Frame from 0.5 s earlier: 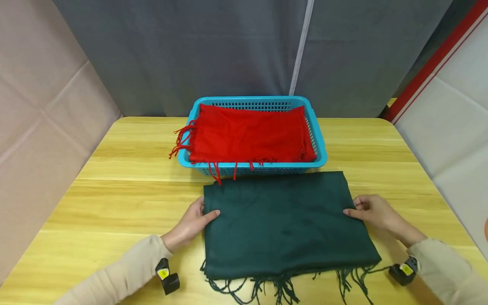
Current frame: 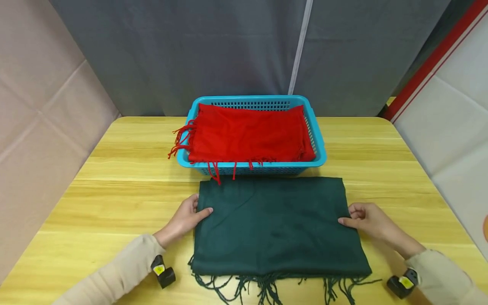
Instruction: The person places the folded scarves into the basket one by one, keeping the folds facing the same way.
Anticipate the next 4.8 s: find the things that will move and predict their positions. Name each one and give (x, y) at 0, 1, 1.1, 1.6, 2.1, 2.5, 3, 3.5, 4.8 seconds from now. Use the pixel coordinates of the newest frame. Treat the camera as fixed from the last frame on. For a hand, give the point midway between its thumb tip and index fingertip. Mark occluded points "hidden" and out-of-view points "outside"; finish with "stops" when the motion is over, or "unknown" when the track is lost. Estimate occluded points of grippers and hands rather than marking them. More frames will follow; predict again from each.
folded dark green fringed scarf: (276, 226) (276, 226) (276, 226) (276, 226) (277, 226) (278, 228) (277, 227) (274, 221) (279, 203)
left hand: (210, 202) (212, 206) (212, 207) (212, 209) (210, 210) (207, 215) (202, 215) (191, 210) (176, 189)
right hand: (348, 221) (346, 218) (345, 218) (346, 216) (349, 215) (351, 215) (356, 213) (363, 208) (383, 193)

